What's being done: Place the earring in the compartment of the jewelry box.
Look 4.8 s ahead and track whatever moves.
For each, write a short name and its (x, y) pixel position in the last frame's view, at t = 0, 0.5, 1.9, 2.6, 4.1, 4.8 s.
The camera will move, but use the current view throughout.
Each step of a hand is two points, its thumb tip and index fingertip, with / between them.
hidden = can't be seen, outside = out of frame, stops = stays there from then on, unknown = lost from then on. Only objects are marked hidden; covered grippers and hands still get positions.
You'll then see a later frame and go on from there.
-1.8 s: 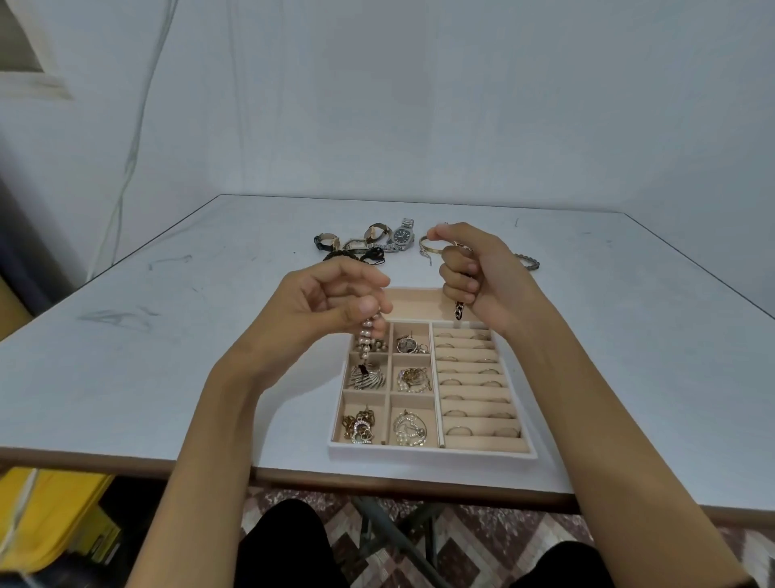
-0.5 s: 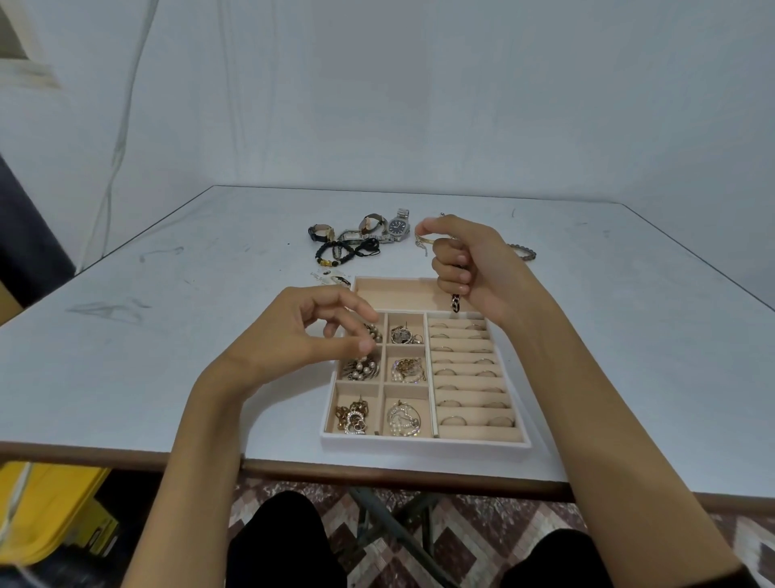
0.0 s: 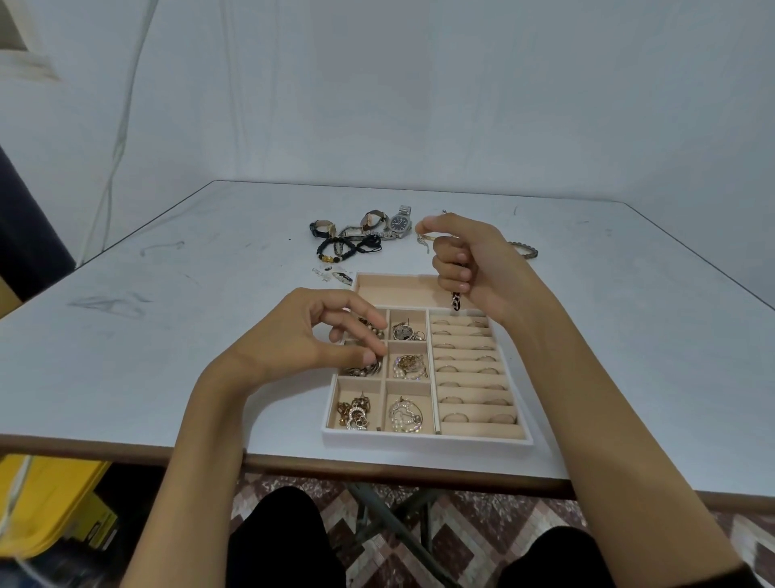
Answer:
black and silver chunky chain bracelet: (457, 302) (428, 302) (401, 384) (406, 405) stops
left hand: (380, 356)/(388, 326) (333, 300)/(339, 285) (334, 314)/(334, 286) stops
right hand: (424, 226)/(420, 235) (425, 267)/(377, 247) (402, 353)/(353, 316) (403, 372)/(350, 341) (401, 396)/(372, 371) (456, 254)/(437, 247)

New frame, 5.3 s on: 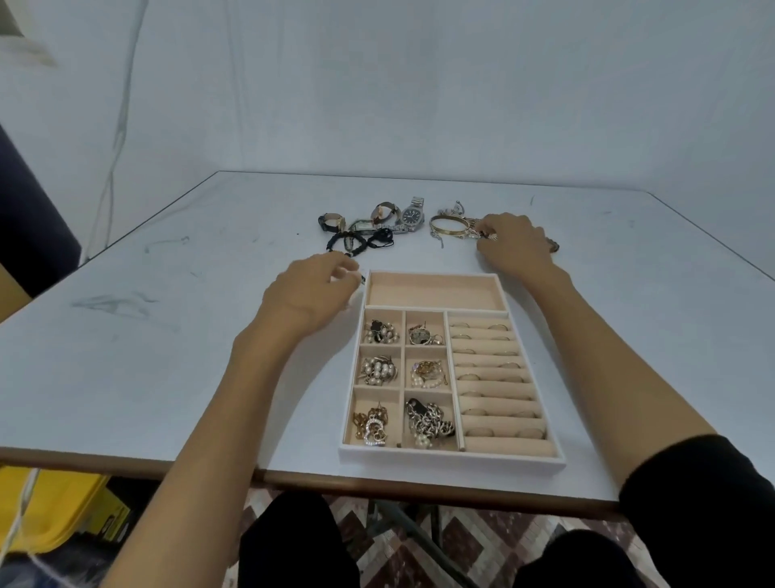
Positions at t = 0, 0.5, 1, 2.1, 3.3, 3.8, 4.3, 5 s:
thin silver charm bracelet: hidden hidden (442, 251) (379, 232) (377, 253) (378, 263) (380, 263) (380, 270)
hoop earring: hidden hidden (471, 241) (470, 230) (419, 306) (423, 371) stops
left hand: (357, 272)/(360, 266) (439, 246)/(446, 240) (430, 244)/(425, 237) (385, 189)/(392, 201) (380, 216)/(390, 210) (385, 226)/(392, 219) (387, 232)/(391, 219) (393, 238)/(386, 214)
right hand: (488, 242)/(475, 231) (493, 241)/(478, 233) (474, 241)/(475, 233) (473, 228)/(472, 227) (427, 310)/(415, 304) (420, 370)/(409, 358) (444, 347)/(424, 322) (525, 352)/(514, 313)

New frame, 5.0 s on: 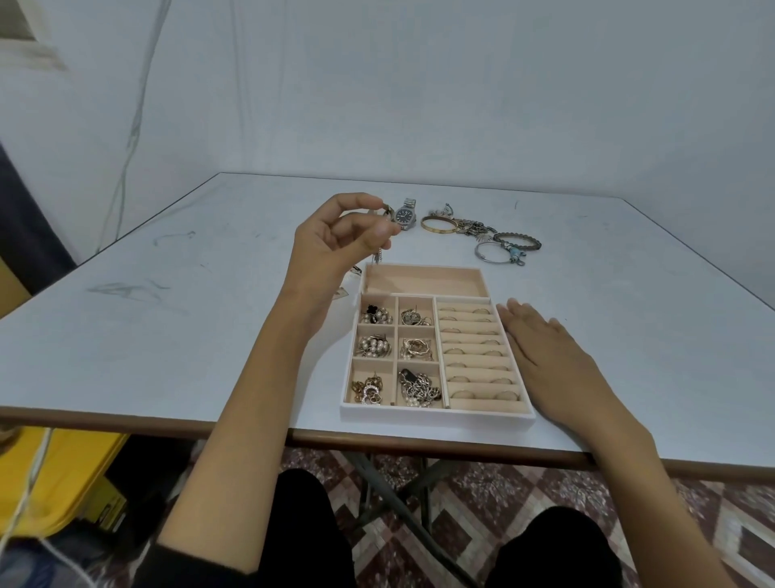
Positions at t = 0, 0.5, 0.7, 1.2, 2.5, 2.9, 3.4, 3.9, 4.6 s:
thin silver charm bracelet: (377, 255) (379, 325) (376, 340) (371, 359) (372, 381) (378, 388) (375, 381) stops
left hand: (389, 227)/(382, 206) (389, 287)/(377, 259) (386, 303)/(380, 271) (374, 332)/(372, 302) (385, 369)/(389, 363) (390, 388)/(393, 381) (383, 363)/(384, 365) (385, 370)/(393, 362) (389, 358)/(392, 354)

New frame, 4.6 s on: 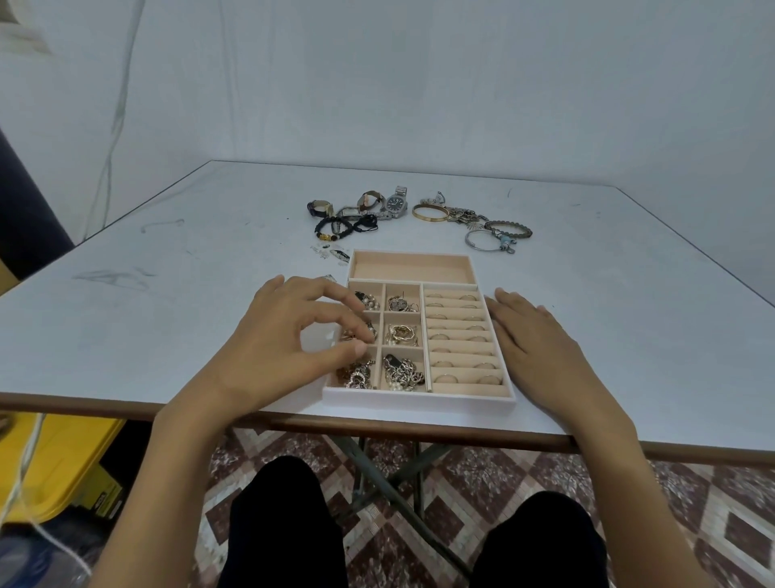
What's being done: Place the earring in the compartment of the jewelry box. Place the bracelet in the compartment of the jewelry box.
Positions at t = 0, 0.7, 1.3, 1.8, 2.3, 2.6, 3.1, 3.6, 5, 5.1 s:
spiky fan-shaped earring: hidden hidden hidden hidden hidden hidden (477, 222) (473, 209) (469, 193) (459, 197)
left hand: (371, 342)/(375, 338) (399, 233)/(407, 234) (435, 217)/(442, 210) (447, 216)/(452, 212) (427, 219)/(441, 221) (427, 217)/(455, 205) (424, 226)/(458, 214) (334, 244)/(358, 231) (354, 198)/(358, 196) (356, 191)/(360, 187)
right hand: (492, 317)/(477, 290) (490, 277)/(479, 274) (487, 216)/(482, 217) (488, 220)/(479, 219) (473, 223)/(482, 224) (473, 228)/(483, 230) (476, 227)/(480, 228) (471, 204)/(476, 207) (468, 185)/(474, 189) (459, 189)/(464, 193)

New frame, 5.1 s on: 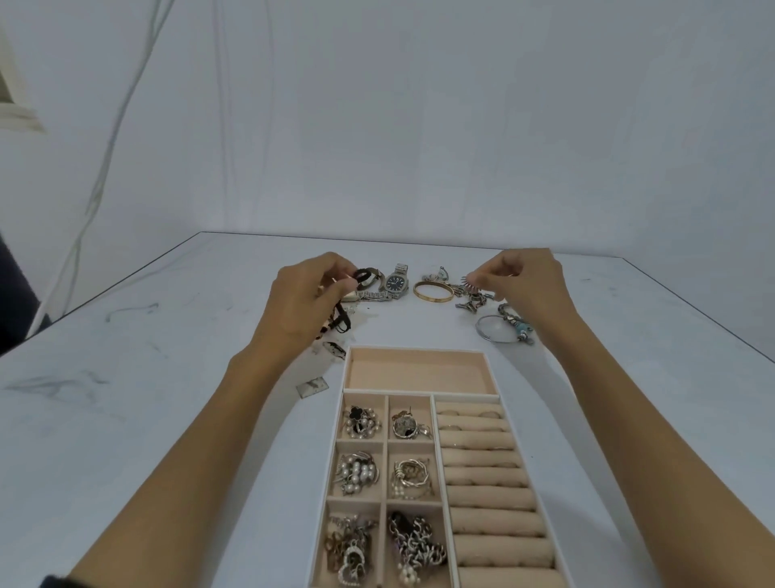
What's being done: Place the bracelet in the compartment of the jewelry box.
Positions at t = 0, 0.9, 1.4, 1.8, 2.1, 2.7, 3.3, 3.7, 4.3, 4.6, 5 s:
spiky fan-shaped earring: (470, 285) (406, 424) stops
black cord bracelet: (351, 298) (367, 307) (368, 313) (372, 305) (376, 308) (371, 349) (361, 394) (363, 411) (366, 416) stops
left hand: (353, 280)/(358, 276) (373, 288)/(373, 281) (375, 293)/(377, 286) (378, 287)/(378, 280) (384, 293)/(383, 285) (370, 331)/(367, 318) (363, 377)/(364, 364) (365, 400)/(375, 390) (386, 425)/(384, 403) (384, 435)/(382, 406) (388, 436)/(389, 411)
right hand: (469, 276)/(475, 280) (403, 412)/(406, 412) (403, 416)/(405, 406) (410, 370)/(417, 371) (466, 373)/(458, 347) (531, 442)/(519, 392) stops

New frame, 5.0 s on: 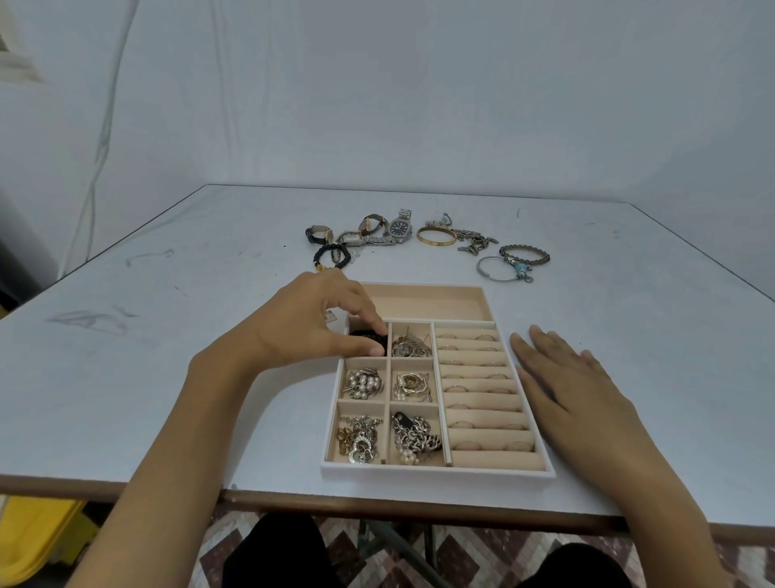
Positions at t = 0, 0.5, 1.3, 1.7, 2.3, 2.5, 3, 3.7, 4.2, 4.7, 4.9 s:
black bead bracelet with gold charm: (332, 257) (332, 257) (332, 257) (334, 250) (329, 254) (329, 257) (330, 253) (357, 211) (366, 222) (362, 236) (362, 236)
gray-brown bead bracelet: (524, 255) (524, 255) (524, 255) (524, 255) (524, 255) (517, 253) (521, 251) (458, 206) (413, 290) (368, 345) (368, 344)
left hand: (391, 351)/(392, 332) (391, 349)/(393, 331) (333, 264)/(329, 251) (344, 259)/(333, 263) (332, 263)/(317, 245) (329, 269)/(318, 263) (324, 245)/(326, 244) (354, 209)/(357, 181) (366, 211)/(379, 185) (366, 217)/(377, 193) (365, 215)/(375, 192)
right hand: (518, 362)/(511, 320) (518, 362)/(511, 321) (516, 354)/(509, 319) (522, 323)/(508, 322) (541, 257)/(535, 246) (537, 261)/(534, 246) (542, 256)/(541, 256) (458, 202)/(454, 201) (414, 284)/(412, 276) (375, 344)/(364, 335) (376, 349)/(360, 334)

